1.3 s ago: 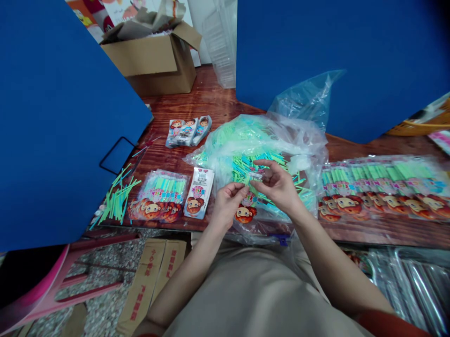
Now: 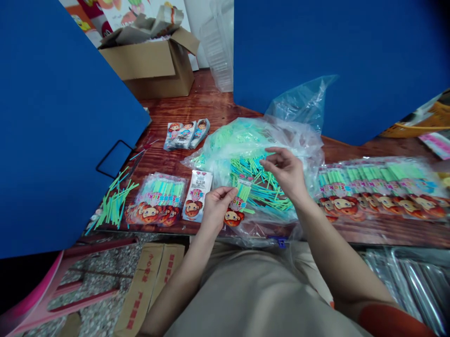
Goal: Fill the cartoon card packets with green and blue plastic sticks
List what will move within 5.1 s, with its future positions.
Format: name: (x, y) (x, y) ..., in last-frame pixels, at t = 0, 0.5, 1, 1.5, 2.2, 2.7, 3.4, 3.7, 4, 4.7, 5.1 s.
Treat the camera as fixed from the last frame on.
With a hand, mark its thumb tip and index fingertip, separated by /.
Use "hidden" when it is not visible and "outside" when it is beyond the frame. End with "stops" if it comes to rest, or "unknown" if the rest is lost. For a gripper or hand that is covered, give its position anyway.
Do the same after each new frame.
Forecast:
cartoon packet with green sticks: (238, 202) (246, 207) (246, 209) (247, 213) (248, 214) (248, 214) (250, 218) (250, 219) (245, 217) (138, 203) (143, 201)
thin blue plastic stick: hidden (257, 175) (260, 175) (265, 177) (258, 184) (257, 191) hidden hidden hidden hidden hidden
left hand: (240, 190)/(237, 191) (250, 192)/(245, 194) (251, 192)/(246, 195) (252, 190)/(247, 193) (253, 192)/(249, 194) (255, 195)/(249, 195) (257, 195)/(250, 195) (257, 196)/(251, 196) (254, 204)/(246, 201) (158, 185)/(149, 181) (196, 184)/(191, 188)
right hand: (262, 163)/(264, 154) (259, 169)/(268, 161) (270, 167)/(279, 162) (275, 168)/(283, 163) (263, 176)/(269, 173) (264, 179)/(269, 177) (256, 193)/(257, 192) (257, 192)/(258, 198) (257, 189)/(255, 187) (242, 198)/(238, 198) (244, 198)/(241, 198)

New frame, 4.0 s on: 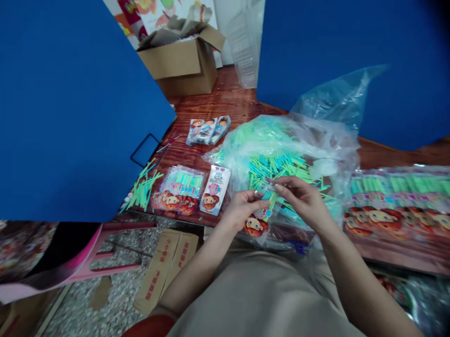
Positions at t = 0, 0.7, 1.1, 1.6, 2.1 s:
cartoon packet with green sticks: (261, 214) (161, 191) (165, 189) stops
empty cartoon card packet: (214, 190) (214, 190) (214, 190) (214, 189) (250, 207)
left hand: (272, 202)/(263, 199) (179, 175)/(171, 171) (212, 178)/(208, 181) (212, 179)/(213, 182) (257, 190)/(253, 194)
right hand: (276, 188)/(273, 185) (258, 196)/(254, 195) (261, 196)/(257, 196) (258, 192)/(256, 185) (266, 184)/(265, 187)

